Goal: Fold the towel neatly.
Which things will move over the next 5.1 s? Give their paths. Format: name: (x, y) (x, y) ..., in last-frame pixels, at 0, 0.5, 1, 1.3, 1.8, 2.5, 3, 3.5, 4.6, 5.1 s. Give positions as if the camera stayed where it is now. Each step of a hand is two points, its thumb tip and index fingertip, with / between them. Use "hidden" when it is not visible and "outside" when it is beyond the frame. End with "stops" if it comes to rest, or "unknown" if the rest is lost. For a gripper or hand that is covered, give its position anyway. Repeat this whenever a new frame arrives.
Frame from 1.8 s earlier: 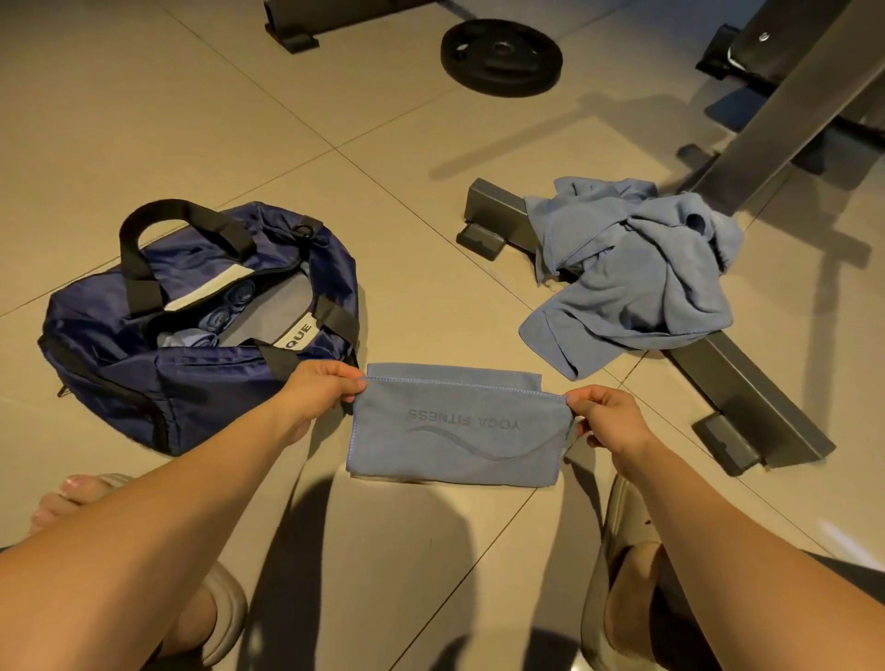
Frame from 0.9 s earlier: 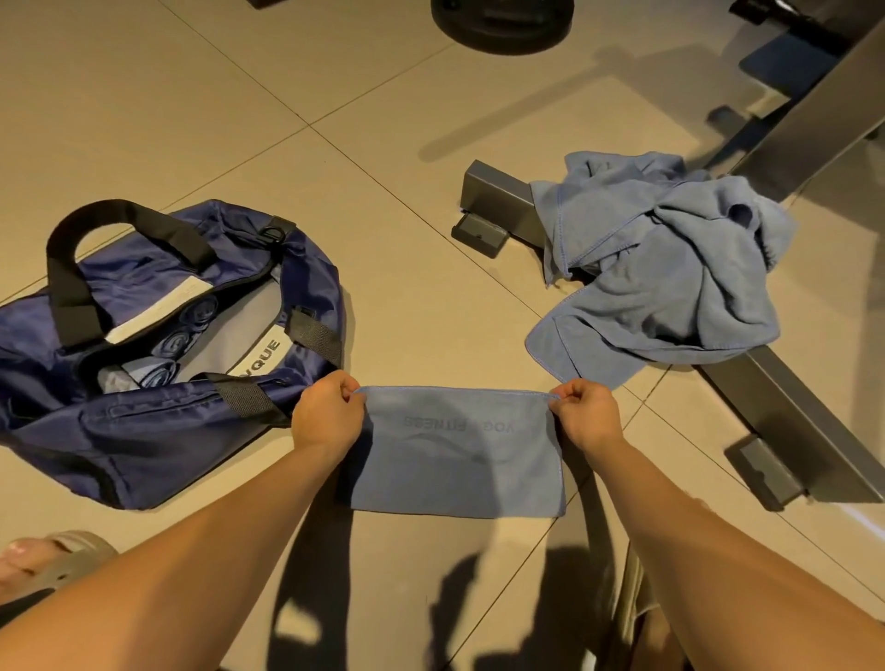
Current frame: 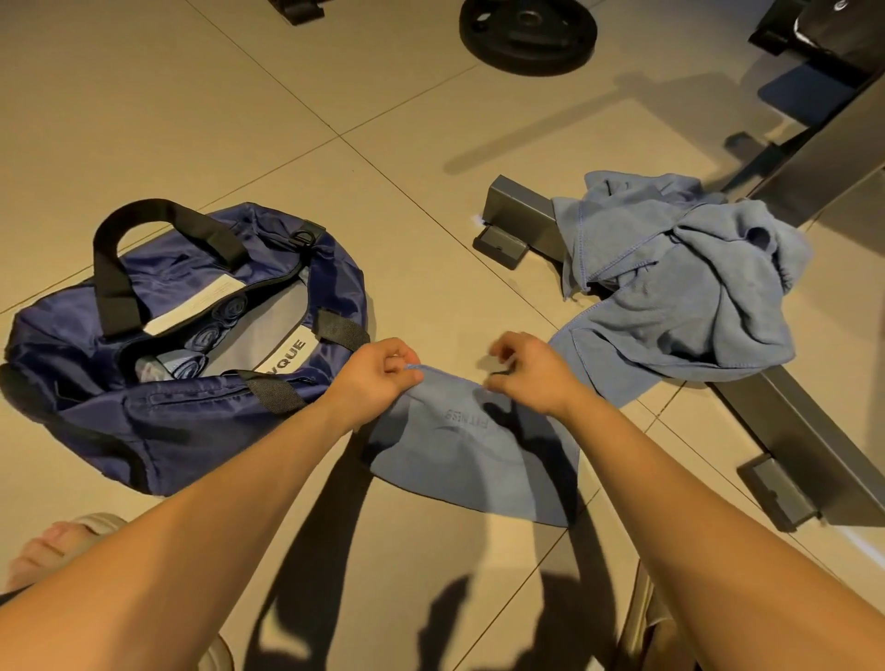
blue towel: (470, 450) (477, 444) (460, 243) (458, 348) (456, 440) (465, 445) (465, 449) (464, 447) (465, 446) (466, 436)
left hand: (417, 371)/(414, 371) (420, 428)/(385, 431) (391, 204)/(380, 195) (396, 397)/(401, 395) (398, 533)/(401, 538) (386, 502)/(374, 520) (422, 515)/(410, 531) (408, 521)/(405, 531) (418, 522)/(423, 512) (415, 497)/(413, 500)
right hand: (489, 381)/(492, 355) (457, 364)/(461, 367) (565, 194)/(556, 182) (535, 400)/(535, 395) (521, 530)/(507, 530) (514, 520)/(524, 545) (510, 519)/(525, 541) (505, 517)/(526, 540) (508, 552)/(514, 527) (524, 497)/(529, 517)

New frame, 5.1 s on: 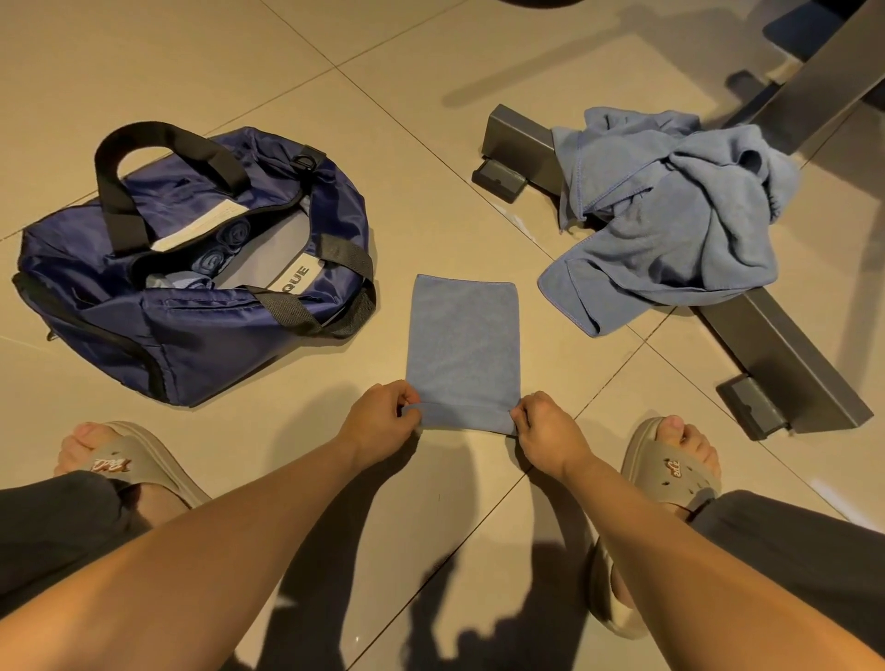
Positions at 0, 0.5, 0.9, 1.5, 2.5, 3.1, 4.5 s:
blue towel: (465, 354) (464, 350) (464, 346) (464, 333) (466, 317) (466, 307) (458, 301)
left hand: (417, 409)/(416, 411) (415, 399)/(418, 401) (413, 389)/(417, 390) (429, 368)/(435, 374) (441, 355)/(443, 338) (438, 336)/(444, 315) (441, 300)/(426, 296)
right hand: (519, 410)/(523, 428) (515, 416)/(516, 407) (497, 406)/(488, 400) (488, 396)/(489, 380) (497, 341)/(487, 334) (496, 318)/(487, 311) (496, 304)/(487, 298)

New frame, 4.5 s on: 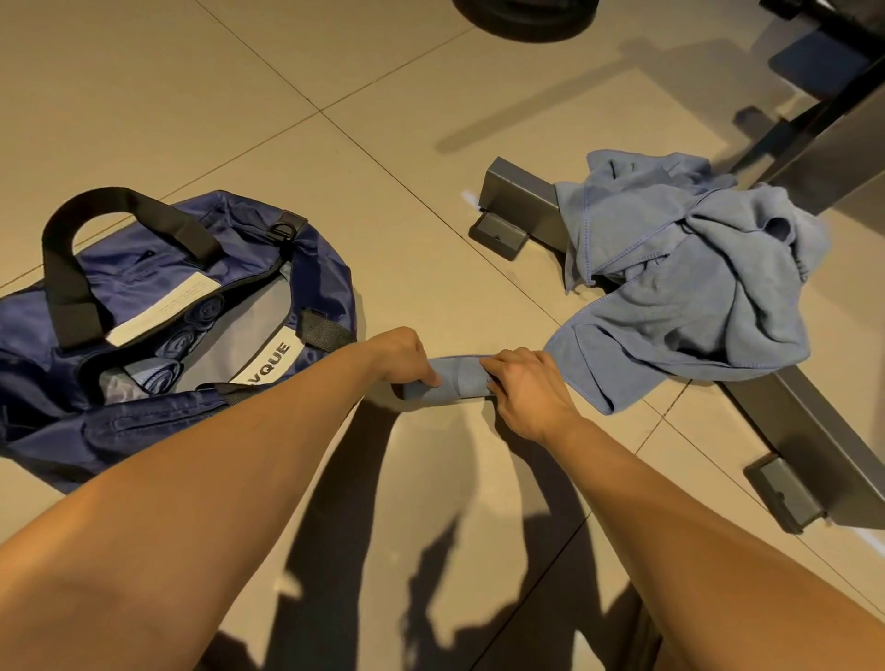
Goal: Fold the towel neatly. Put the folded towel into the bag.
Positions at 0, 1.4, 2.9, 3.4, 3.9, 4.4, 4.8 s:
blue towel: (456, 379) (299, 363) (188, 248) (197, 258) (218, 261) (217, 262) (233, 274)
navy duffel bag: (173, 339) (173, 339) (138, 344) (147, 346) (161, 351) (154, 344) (150, 341)
left hand: (438, 380)/(420, 372) (256, 322)/(269, 314) (123, 157)/(142, 176) (151, 175)/(156, 175) (160, 184)/(165, 186) (166, 197)/(171, 200) (162, 206)/(165, 224)
right hand: (499, 383)/(488, 374) (267, 348)/(286, 343) (204, 263)/(218, 266) (222, 256)/(219, 258) (228, 278)/(262, 269) (227, 271)/(238, 277) (243, 272)/(222, 270)

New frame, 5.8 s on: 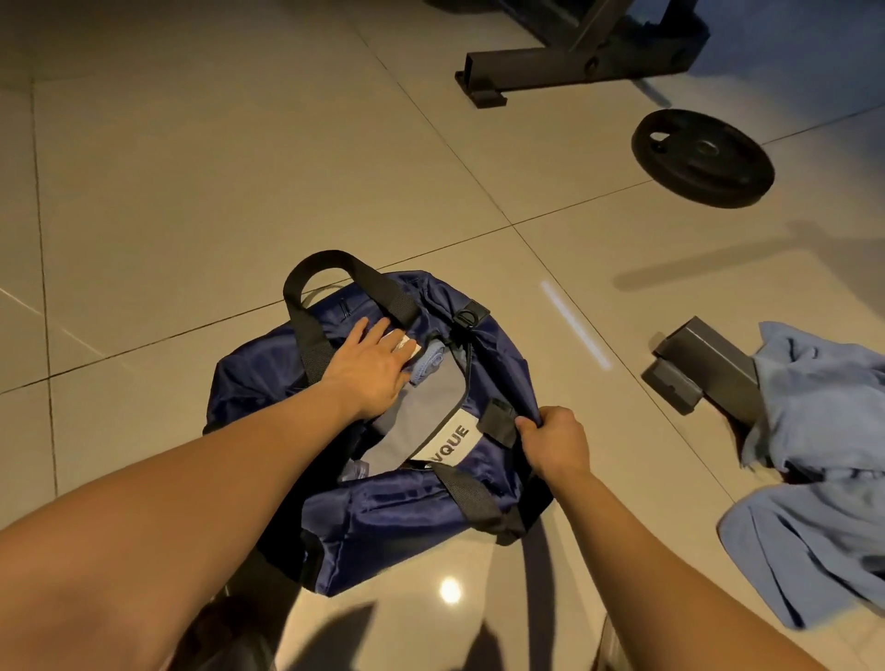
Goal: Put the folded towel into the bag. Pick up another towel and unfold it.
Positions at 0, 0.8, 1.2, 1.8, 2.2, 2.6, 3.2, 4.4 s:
blue towel: (816, 533) (816, 533) (845, 518) (851, 522) (827, 455) outside outside (618, 323)
navy duffel bag: (380, 432) (416, 564) stops
left hand: (406, 371)/(410, 339) (700, 500)/(689, 474) (742, 570)/(725, 528) (760, 552)/(753, 560) outside outside outside outside
right hand: (520, 417)/(524, 428) (783, 612)/(800, 628) (781, 629)/(776, 620) (762, 613)/(771, 627) outside outside outside outside/(836, 414)

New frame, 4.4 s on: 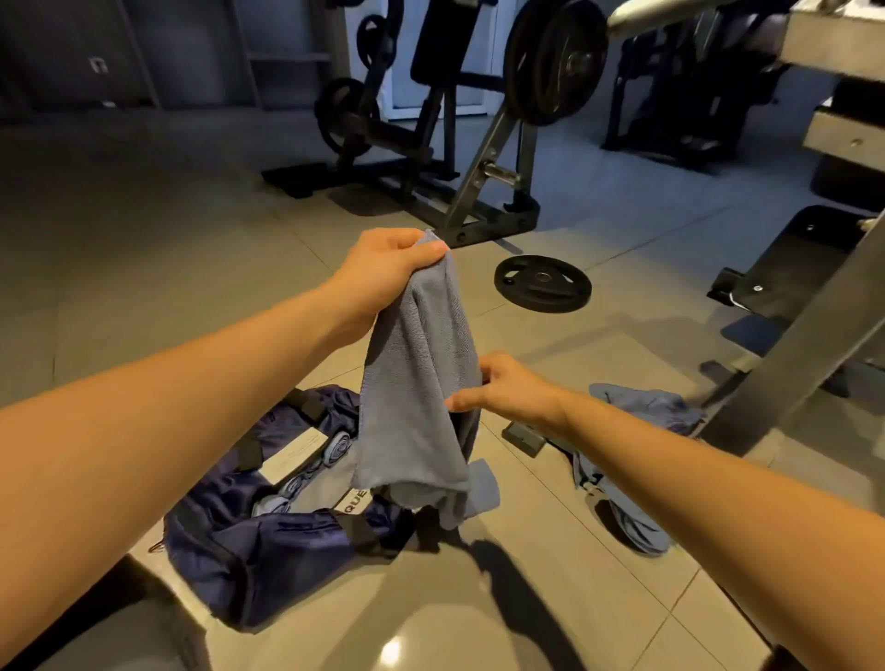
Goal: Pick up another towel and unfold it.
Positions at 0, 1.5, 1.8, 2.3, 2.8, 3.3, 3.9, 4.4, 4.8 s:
blue towel: (419, 387) (426, 449) (425, 427) (433, 413) (446, 450) (462, 458) (450, 450) (457, 422) (440, 432)
left hand: (443, 243)/(447, 265) (436, 351)/(430, 358) (408, 320)/(404, 328) (369, 319)/(367, 329) (354, 320)/(347, 330) (465, 390)/(470, 379) (444, 368)/(435, 373) (405, 341)/(399, 350) (402, 344)/(394, 352)
right hand: (444, 404)/(446, 397) (458, 364)/(464, 384) (455, 397)/(453, 392) (497, 433)/(489, 420) (505, 449)/(498, 438) (466, 394)/(474, 384) (511, 412)/(531, 411) (544, 430)/(547, 421) (514, 400)/(517, 399)

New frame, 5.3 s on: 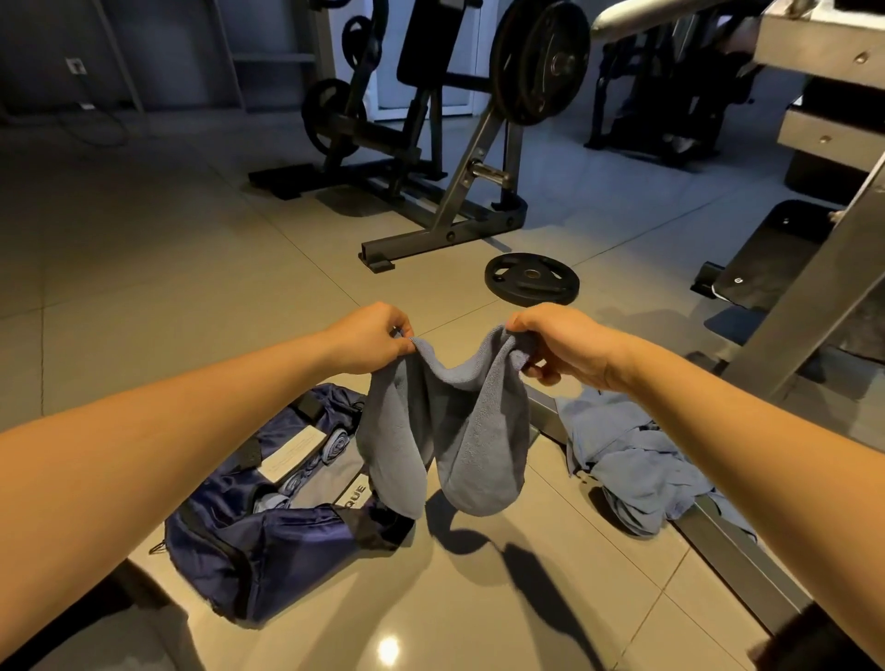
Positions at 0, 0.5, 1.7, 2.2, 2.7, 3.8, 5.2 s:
blue towel: (449, 422) (470, 429) (474, 432) (442, 429) (469, 406) (490, 366) (508, 385)
left hand: (414, 340)/(410, 350) (433, 341)/(437, 335) (456, 330)/(462, 332) (457, 334)/(458, 319) (448, 376)/(447, 370) (451, 344)/(445, 351) (416, 388)/(415, 392)
right hand: (507, 322)/(507, 349) (482, 333)/(476, 340) (464, 329)/(462, 331) (459, 328)/(465, 332) (501, 281)/(501, 293) (547, 248)/(536, 246) (605, 259)/(601, 266)

